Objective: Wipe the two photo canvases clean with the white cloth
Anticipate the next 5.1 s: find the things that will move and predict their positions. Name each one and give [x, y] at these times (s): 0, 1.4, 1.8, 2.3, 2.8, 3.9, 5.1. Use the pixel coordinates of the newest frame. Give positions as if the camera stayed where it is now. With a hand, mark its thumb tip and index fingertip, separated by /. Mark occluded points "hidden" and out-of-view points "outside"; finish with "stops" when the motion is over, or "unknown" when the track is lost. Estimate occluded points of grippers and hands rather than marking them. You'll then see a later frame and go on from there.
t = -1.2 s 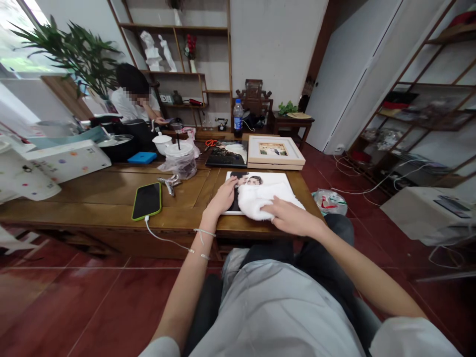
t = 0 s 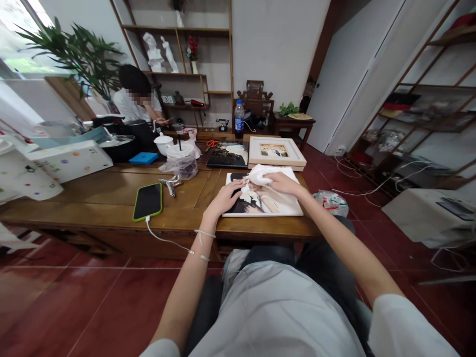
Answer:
white cloth: [269, 176] [276, 183] [279, 175] [277, 203] [274, 178] [272, 175] [269, 178]
right hand: [269, 183]/[259, 183] [282, 195]/[271, 194] [282, 186]/[272, 183] [292, 222]/[276, 219] [275, 190]/[266, 190] [274, 183]/[262, 180] [269, 189]/[258, 189]

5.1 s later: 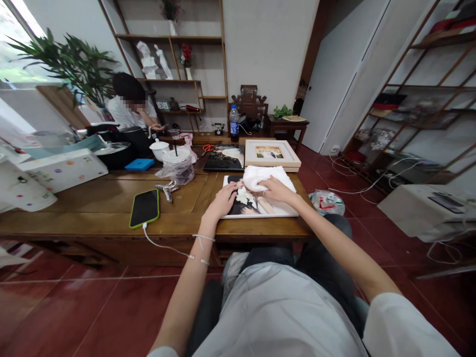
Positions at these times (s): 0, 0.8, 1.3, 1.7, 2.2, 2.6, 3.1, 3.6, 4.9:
white cloth: [265, 179] [263, 178] [267, 210] [270, 185] [258, 210] [284, 191] [244, 177] [282, 180] [272, 187]
right hand: [265, 191]/[254, 191] [262, 187]/[251, 187] [273, 231]/[254, 229] [270, 198]/[259, 194] [262, 229]/[245, 229] [285, 198]/[277, 196] [241, 181]/[234, 181] [281, 183]/[275, 180] [277, 196]/[271, 197]

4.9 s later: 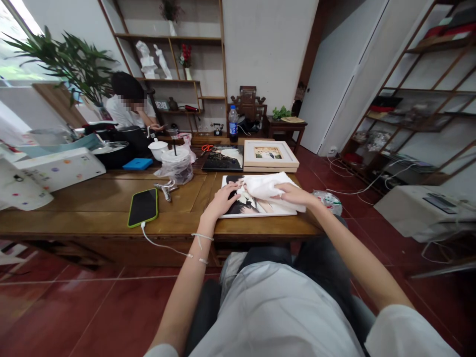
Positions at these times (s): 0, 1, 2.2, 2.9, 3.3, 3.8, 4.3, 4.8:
white cloth: [271, 187] [270, 183] [270, 190] [263, 178] [268, 192] [260, 188] [261, 190] [268, 191]
right hand: [276, 196]/[269, 197] [276, 196]/[263, 196] [278, 205]/[261, 204] [264, 189]/[253, 189] [276, 210]/[258, 209] [269, 201]/[255, 203] [265, 205]/[251, 204] [272, 204]/[260, 202]

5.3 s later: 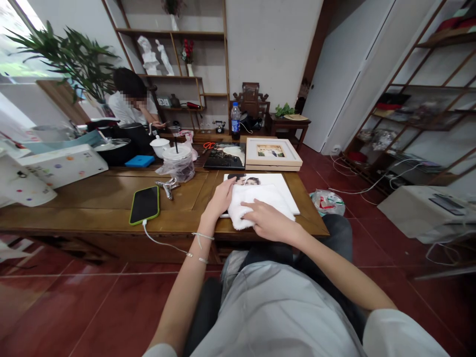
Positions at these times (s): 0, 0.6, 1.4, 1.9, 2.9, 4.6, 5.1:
white cloth: [257, 205] [267, 181] [280, 176] [257, 196] [285, 188] [319, 172] [290, 190]
left hand: [233, 184]/[238, 178] [241, 192]/[244, 187] [241, 192]/[244, 186] [229, 188]/[234, 183] [226, 188]/[223, 181] [235, 176]/[234, 181] [236, 181]/[230, 178]
right hand: [256, 223]/[242, 223] [263, 188]/[254, 188] [276, 180]/[269, 178] [269, 213]/[255, 217] [280, 205]/[269, 197] [315, 191]/[324, 197] [290, 203]/[289, 212]

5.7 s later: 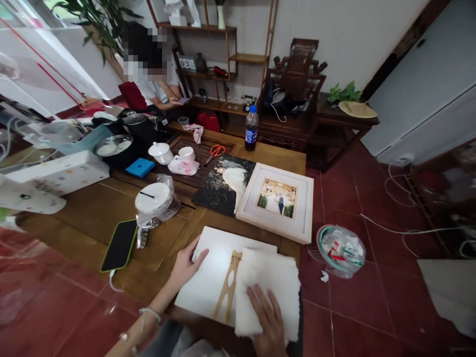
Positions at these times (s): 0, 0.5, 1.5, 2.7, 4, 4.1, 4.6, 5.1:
white cloth: [268, 292] [266, 292] [265, 291] [270, 280] [268, 268] [265, 282] [260, 290] [246, 298]
left hand: [207, 250]/[206, 236] [205, 254]/[207, 237] [210, 267]/[208, 248] [204, 266]/[214, 251] [205, 267]/[215, 255] stops
right hand: [257, 324]/[251, 295] [257, 323]/[250, 331] [261, 318]/[249, 311] [267, 305]/[255, 292] [264, 288]/[252, 275] [260, 305]/[248, 291] [257, 315]/[243, 299] [237, 325]/[219, 310]

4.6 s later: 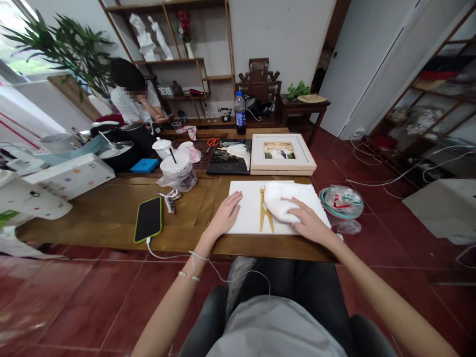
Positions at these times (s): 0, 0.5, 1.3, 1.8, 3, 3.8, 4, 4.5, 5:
white cloth: [294, 202] [285, 208] [274, 194] [270, 206] [258, 209] [253, 183] [271, 185] [301, 222] [292, 193]
left hand: [241, 206]/[246, 196] [241, 205]/[246, 196] [241, 203]/[246, 194] [241, 202]/[246, 194] [234, 197]/[239, 189] [242, 204]/[246, 198] stops
right hand: [299, 223]/[282, 217] [286, 233]/[266, 230] [271, 214]/[256, 210] [274, 228]/[258, 223] [249, 229]/[238, 225] [253, 196]/[239, 192] [274, 198]/[259, 190] [313, 242]/[288, 235] [301, 213]/[282, 207]

